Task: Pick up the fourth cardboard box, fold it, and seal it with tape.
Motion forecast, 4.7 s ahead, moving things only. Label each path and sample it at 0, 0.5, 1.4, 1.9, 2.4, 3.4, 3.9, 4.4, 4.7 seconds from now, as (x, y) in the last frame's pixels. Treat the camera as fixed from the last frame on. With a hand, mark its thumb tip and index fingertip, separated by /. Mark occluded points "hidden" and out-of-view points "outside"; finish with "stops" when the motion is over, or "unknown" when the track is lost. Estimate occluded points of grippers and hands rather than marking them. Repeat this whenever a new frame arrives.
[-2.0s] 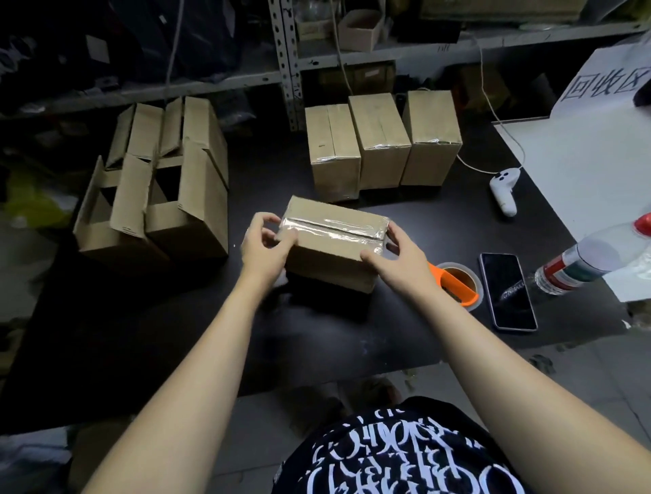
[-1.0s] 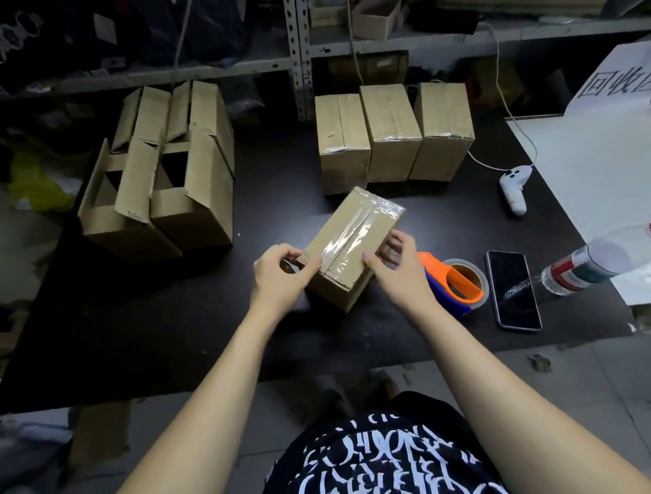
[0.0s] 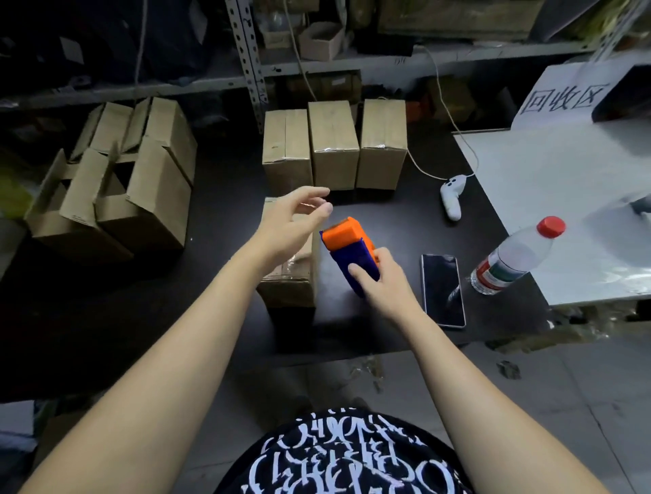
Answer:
orange and blue tape dispenser: (352, 255) (344, 235) (361, 278) (360, 267) (361, 276) (370, 277) stops
strip of clear tape: hidden hidden (325, 212) (333, 222) (307, 236) (279, 279) (283, 279) (285, 286) (287, 287)
left hand: (327, 208)/(331, 198) (315, 205)/(322, 203) (289, 176)/(294, 174) (315, 205)/(318, 206) (297, 203)/(290, 203) (224, 250)/(225, 253) (237, 269)/(235, 273) (259, 280)/(252, 288) (260, 295)/(248, 293)
right hand: (352, 268)/(367, 269) (330, 254)/(351, 241) (354, 290)/(369, 296) (356, 254)/(368, 280) (351, 285)/(369, 290) (320, 272)/(319, 282) (322, 273)/(324, 284) (311, 283)/(311, 293) (314, 294)/(325, 288)

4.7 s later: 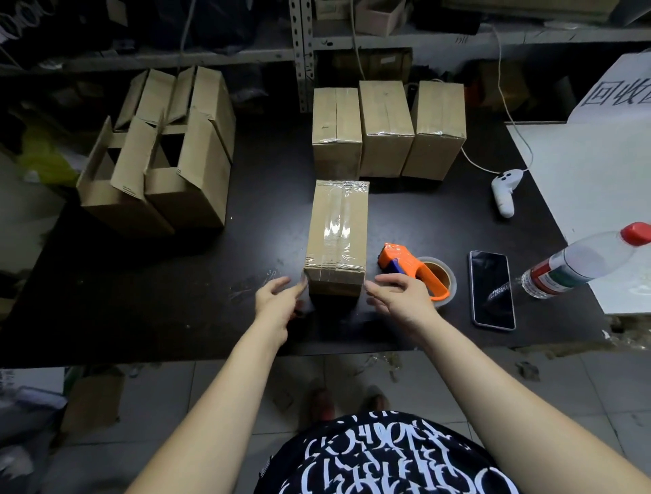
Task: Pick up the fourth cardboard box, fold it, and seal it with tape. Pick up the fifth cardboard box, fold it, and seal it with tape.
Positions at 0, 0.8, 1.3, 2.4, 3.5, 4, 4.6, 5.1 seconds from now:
small brown cardboard box: (337, 236) (342, 235) (343, 234) (343, 229) (341, 187) (331, 161) stops
small brown cardboard box: (188, 173) (188, 173) (188, 173) (188, 173) (188, 173) (188, 173) (188, 173) (208, 171)
strip of clear tape: (335, 275) (344, 259) (347, 268) (343, 263) (342, 211) hidden hidden hidden
left hand: (307, 282)/(292, 278) (313, 265)/(320, 257) (317, 274)/(321, 263) (316, 272)/(313, 250) (329, 216)/(310, 204) (303, 190)/(289, 170) (172, 203)/(139, 182) (171, 182)/(173, 184)
right hand: (366, 284)/(374, 279) (371, 265)/(369, 257) (376, 266)/(372, 269) (368, 274)/(374, 271) (358, 205)/(363, 202) (341, 172)/(348, 156) (196, 190)/(211, 170) (218, 184)/(222, 169)

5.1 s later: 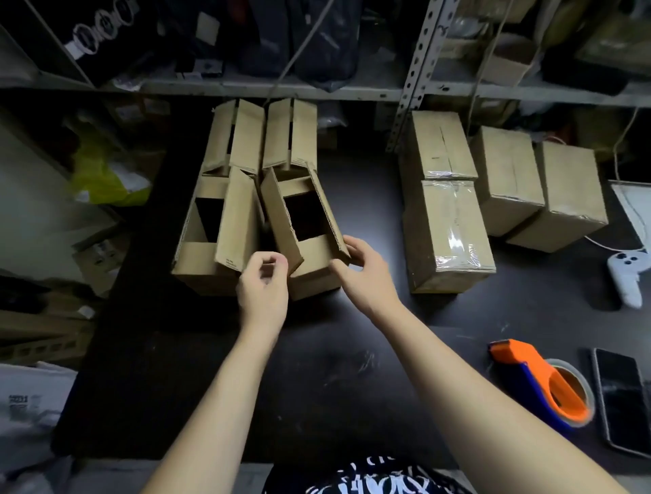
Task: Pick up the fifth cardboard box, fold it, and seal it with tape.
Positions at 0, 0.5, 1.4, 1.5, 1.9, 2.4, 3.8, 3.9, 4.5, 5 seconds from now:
small brown cardboard box: (305, 230) (378, 297) (450, 389) (449, 387) (448, 382) (440, 368) (545, 484) (545, 484) (545, 484) (498, 431)
orange and blue tape dispenser: (542, 383) (542, 383) (542, 383) (542, 383) (542, 383) (534, 370) (596, 388) (600, 391) (569, 381) (561, 368)
left hand: (282, 258)/(284, 260) (387, 331)/(351, 314) (434, 378)/(424, 341) (432, 376)/(430, 349) (427, 373)/(416, 344) (415, 380)/(397, 352) outside outside (541, 384)/(552, 347) (457, 385)/(472, 340)
right hand: (335, 264)/(335, 241) (416, 344)/(430, 304) (524, 401)/(513, 373) (522, 400)/(509, 372) (538, 383)/(527, 365) (519, 399)/(544, 393) (612, 471)/(642, 422) (611, 470)/(645, 425) (573, 443)/(620, 432) (570, 424)/(617, 388)

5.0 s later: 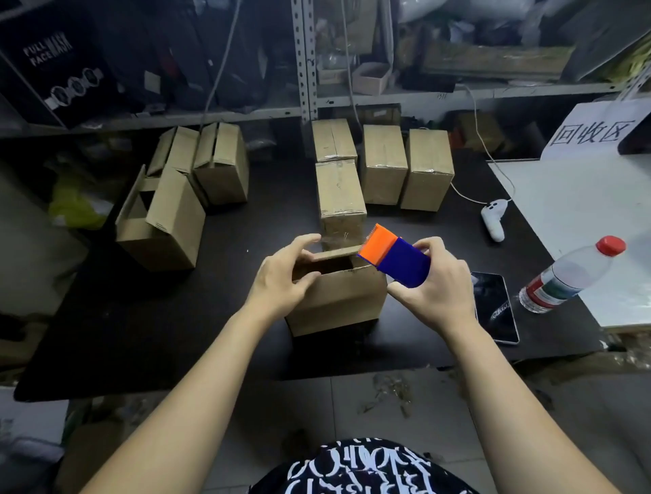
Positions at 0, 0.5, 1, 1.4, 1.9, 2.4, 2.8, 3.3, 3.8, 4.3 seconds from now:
small brown cardboard box: (336, 291) (334, 291) (333, 290) (326, 291) (326, 291) (326, 292) (323, 287) (336, 276) (351, 270) (349, 266)
orange and blue tape dispenser: (395, 257) (360, 245) (345, 251) (339, 255) (335, 255) (328, 255) (324, 254) (344, 246) (370, 238) (416, 255)
left hand: (317, 275)/(318, 237) (316, 280)/(298, 240) (316, 279)/(288, 248) (262, 276)/(265, 272) (264, 277)/(264, 276) (277, 285)/(275, 286) (284, 282)/(279, 264) (283, 271)/(289, 257) (306, 248)/(304, 251) (308, 247)/(307, 250)
right hand: (389, 283)/(413, 251) (366, 263)/(374, 227) (353, 264)/(352, 230) (337, 250)/(345, 234) (329, 252)/(338, 231) (326, 251)/(336, 231) (330, 256)/(334, 236) (340, 246)/(346, 240) (353, 232)/(356, 231) (415, 255)/(417, 252)

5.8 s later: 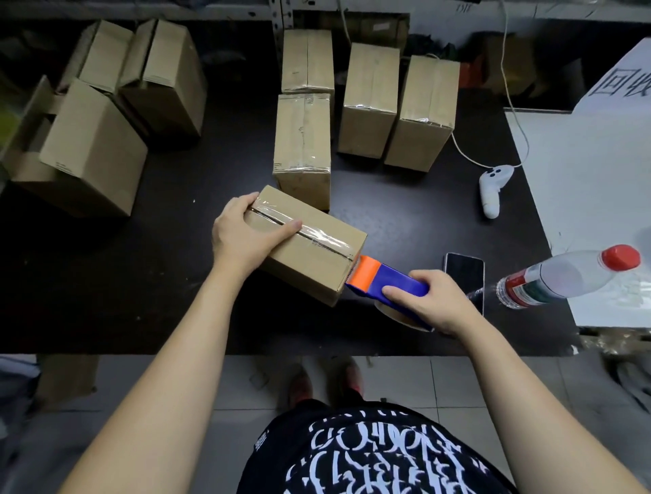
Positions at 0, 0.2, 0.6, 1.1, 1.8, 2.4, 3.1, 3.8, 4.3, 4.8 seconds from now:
small brown cardboard box: (305, 244) (305, 244) (291, 235) (288, 242) (305, 248) (311, 259) stops
orange and blue tape dispenser: (390, 288) (393, 280) (396, 283) (391, 244) (369, 247) (361, 251) (369, 246) (389, 267) (397, 271) (393, 247)
strip of clear tape: hidden hidden hidden hidden hidden hidden hidden (347, 200) (360, 192) (363, 243)
left hand: (299, 220)/(260, 194) (296, 222)/(259, 193) (283, 213)/(237, 194) (261, 225)/(221, 246) (305, 256)/(273, 269) (338, 206)/(345, 221) (341, 190)/(347, 191) (313, 165)/(321, 168) (324, 132)/(329, 138) (337, 163)/(344, 165)
right hand: (385, 288)/(415, 301) (380, 284)/(417, 290) (389, 275)/(421, 295) (383, 256)/(403, 270) (357, 271)/(383, 262) (347, 281)/(384, 263) (352, 268)/(385, 256) (379, 277)/(398, 296) (387, 282)/(404, 299) (379, 257)/(403, 262)

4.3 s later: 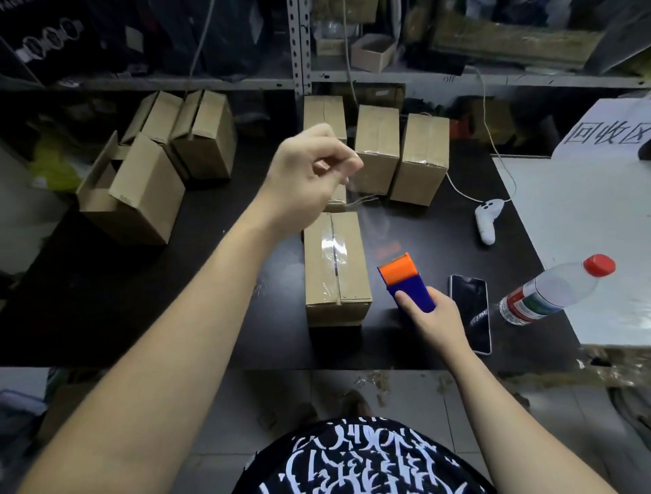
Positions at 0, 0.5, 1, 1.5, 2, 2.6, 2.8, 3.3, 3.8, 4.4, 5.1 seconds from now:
small brown cardboard box: (337, 267) (337, 267) (337, 267) (337, 267) (337, 267) (337, 267) (330, 259) (331, 260) (329, 255) stops
orange and blue tape dispenser: (407, 285) (402, 267) (395, 288) stops
strip of clear tape: (374, 212) (382, 242) (370, 226) (341, 250) (340, 303) (338, 310) (337, 313) (339, 310) (342, 293) (341, 300) (343, 298)
left hand: (351, 162)/(354, 167) (362, 182)/(367, 183) (358, 191)/(363, 196) (301, 219)/(308, 219) (289, 286)/(288, 286) (303, 302)/(302, 304) (304, 304)/(306, 304) (292, 307)/(297, 295) (310, 297)/(314, 286) (310, 298)/(313, 293) (319, 299)/(319, 291)
right hand: (398, 294)/(414, 311) (390, 275)/(411, 281) (391, 224)/(362, 222) (378, 270)/(381, 281) (394, 286)/(395, 299) (375, 294)/(374, 307) (369, 298)/(367, 300) (370, 303)/(371, 304) (370, 297)/(371, 283) (371, 299)/(370, 299) (362, 300)/(369, 293)

